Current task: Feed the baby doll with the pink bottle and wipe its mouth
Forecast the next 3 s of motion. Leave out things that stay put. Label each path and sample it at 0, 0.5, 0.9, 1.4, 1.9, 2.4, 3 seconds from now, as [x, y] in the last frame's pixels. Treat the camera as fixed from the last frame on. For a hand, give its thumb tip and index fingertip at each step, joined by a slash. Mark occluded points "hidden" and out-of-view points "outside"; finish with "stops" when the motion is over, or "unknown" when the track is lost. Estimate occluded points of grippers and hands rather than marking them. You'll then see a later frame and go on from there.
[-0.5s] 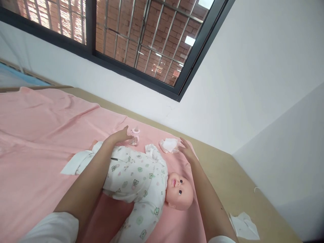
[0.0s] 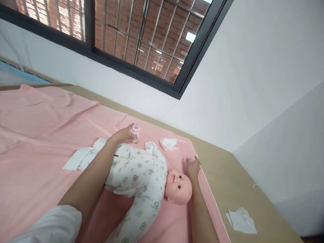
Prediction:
pink baby bottle: [135, 133] [135, 135] [135, 135] [142, 129] [174, 158] [172, 157] [177, 158]
clear bottle cap: [190, 161] [189, 164] [189, 164] [193, 157] [194, 150] [185, 149] [190, 150]
left hand: [134, 137]/[133, 123] [134, 138]/[135, 127] [134, 139]/[137, 127] [145, 133]/[144, 121] [175, 167]/[178, 136] [176, 165]/[170, 130] [179, 161]/[174, 134]
right hand: [188, 158]/[194, 155] [187, 164]/[194, 160] [187, 164]/[194, 160] [192, 152]/[196, 149] [191, 156]/[199, 139] [182, 162]/[188, 139] [173, 167]/[192, 140]

